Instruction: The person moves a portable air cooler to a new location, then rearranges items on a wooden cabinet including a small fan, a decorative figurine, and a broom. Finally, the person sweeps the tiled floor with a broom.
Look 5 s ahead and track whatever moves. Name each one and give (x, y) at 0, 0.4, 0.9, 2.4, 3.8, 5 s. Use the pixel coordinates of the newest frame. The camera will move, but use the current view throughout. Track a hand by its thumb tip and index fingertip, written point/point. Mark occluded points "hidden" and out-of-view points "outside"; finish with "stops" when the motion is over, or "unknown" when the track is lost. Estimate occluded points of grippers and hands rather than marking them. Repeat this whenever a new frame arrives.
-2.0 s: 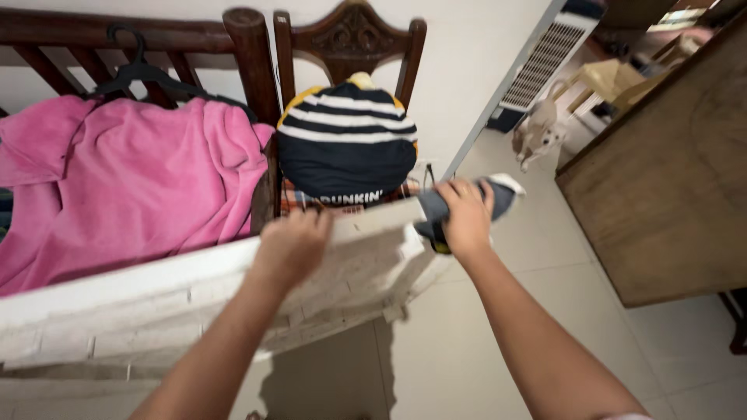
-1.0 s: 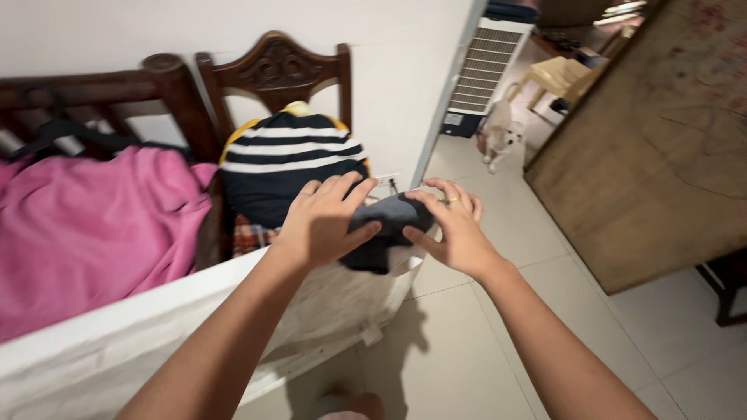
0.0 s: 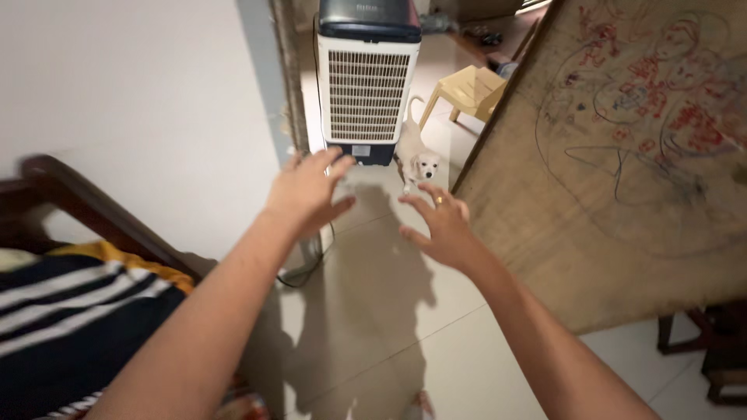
navy and white portable air cooler: (365, 84) (365, 84) (365, 84) (371, 27) (415, 89) (424, 116)
left hand: (351, 201)/(349, 159) (390, 115)/(380, 83) (375, 33)/(368, 11) (349, 12)/(319, 8) (403, 92)/(367, 84) (434, 128)/(396, 132)
right hand: (403, 232)/(402, 201) (428, 135)/(423, 114) (417, 61)/(413, 47) (393, 18)/(400, 1) (455, 79)/(467, 61) (468, 92)/(467, 73)

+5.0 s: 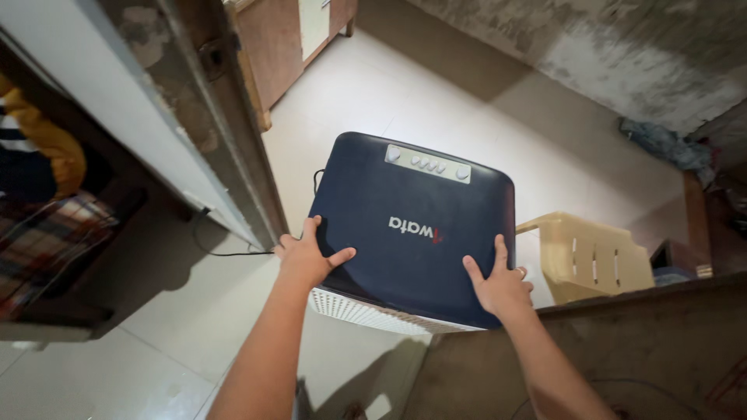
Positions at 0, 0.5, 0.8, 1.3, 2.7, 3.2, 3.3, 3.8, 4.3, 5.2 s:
navy and white portable air cooler: (414, 233) (362, 301) (297, 379) outside outside outside outside outside outside outside
left hand: (353, 256)/(315, 219) (301, 317)/(269, 268) (231, 383)/(205, 321) outside/(77, 413) outside outside outside outside outside outside
right hand: (468, 262)/(504, 240) (437, 323)/(480, 299) (385, 398)/(440, 368) outside/(354, 382) outside outside outside outside outside outside

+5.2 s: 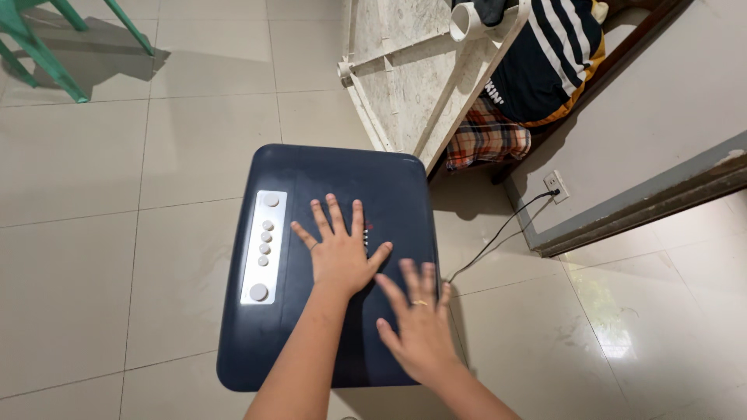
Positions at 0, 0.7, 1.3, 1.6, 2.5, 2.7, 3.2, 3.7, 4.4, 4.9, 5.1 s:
navy and white portable air cooler: (330, 266) (358, 241) (364, 239) (364, 239) hidden hidden hidden hidden hidden hidden hidden
left hand: (389, 246)/(354, 202) (416, 236)/(399, 187) (418, 221)/(413, 184) (504, 222)/(522, 183) outside outside outside outside outside outside outside
right hand: (382, 323)/(385, 276) (381, 302)/(394, 257) (430, 295)/(429, 265) (535, 287)/(534, 268) outside outside outside outside outside outside outside

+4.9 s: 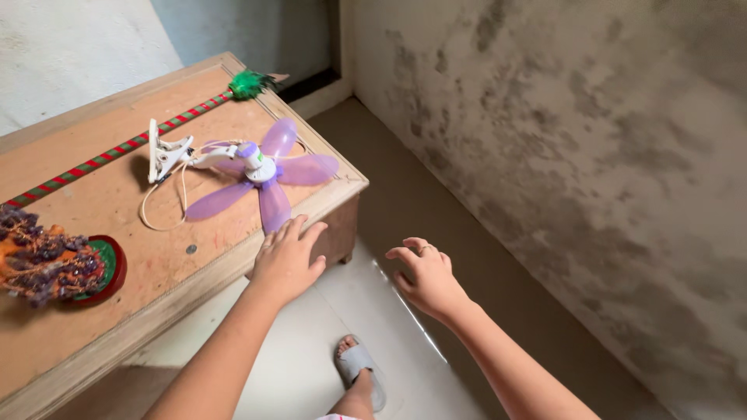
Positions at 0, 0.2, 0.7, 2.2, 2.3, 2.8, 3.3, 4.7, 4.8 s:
wooden cabinet: (169, 239) (169, 239) (169, 239) (169, 239) (169, 239) (169, 239) (169, 231) (172, 216) (168, 215)
left hand: (321, 260)/(321, 225) (309, 203)/(303, 172) (298, 129)/(283, 104) (221, 139)/(178, 155) (224, 138)/(183, 156) (228, 190)/(210, 217) (218, 220)/(207, 251) (216, 214)/(204, 245) (216, 213)/(204, 244)
right hand: (399, 278)/(391, 257) (382, 223)/(372, 205) (370, 135)/(357, 123) (233, 118)/(201, 116) (227, 120)/(196, 119) (207, 156)/(183, 160) (201, 167)/(181, 169) stops

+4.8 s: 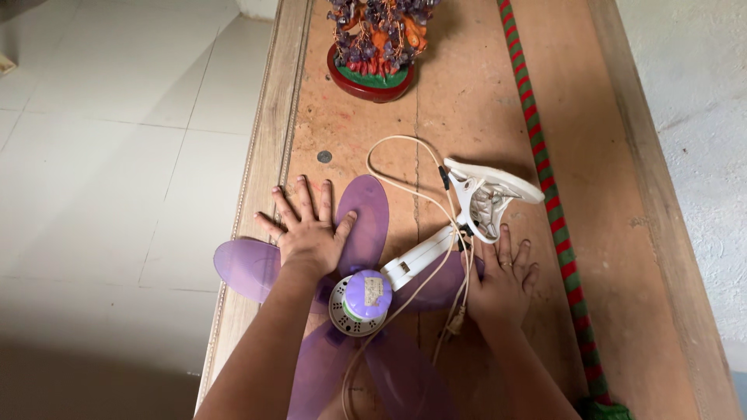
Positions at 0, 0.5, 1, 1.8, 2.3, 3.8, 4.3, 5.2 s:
wooden cabinet: (449, 204) (451, 209) (449, 221) (448, 219) (448, 226) (460, 314) (459, 307) (459, 331)
left hand: (353, 217)/(324, 182) (354, 216)/(325, 180) (357, 215)/(329, 181) (357, 215)/(330, 181) (355, 227)/(329, 189) outside/(371, 386) outside/(367, 388) outside/(364, 382)
right hand: (465, 259)/(485, 233) (464, 254)/(483, 229) (466, 252)/(487, 225) (463, 258)/(486, 229) (476, 256)/(504, 225) outside/(468, 384) outside/(463, 381) outside/(458, 379)

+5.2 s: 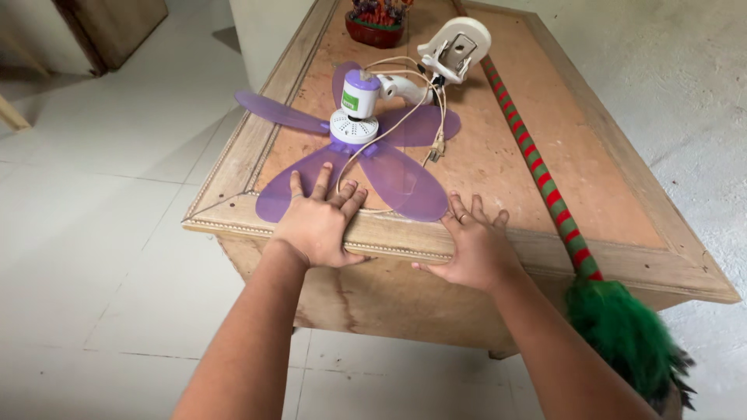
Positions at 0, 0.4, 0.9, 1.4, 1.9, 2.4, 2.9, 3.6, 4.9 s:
wooden cabinet: (444, 169) (446, 166) (445, 179) (443, 201) (441, 192) (443, 180) (445, 190) (437, 155) (425, 50)
left hand: (363, 266)/(359, 193) (366, 262)/(362, 190) (370, 262)/(362, 193) (369, 267)/(362, 199) (368, 262)/(362, 194) (370, 264)/(365, 193) (368, 265)/(364, 194) (361, 273)/(365, 199) outside
right hand: (420, 272)/(444, 215) (424, 269)/(449, 215) (425, 271)/(446, 216) (423, 274)/(439, 214) (424, 269)/(446, 212) (425, 265)/(447, 208) (424, 269)/(445, 217) (435, 281)/(447, 230) (377, 117)/(398, 120)

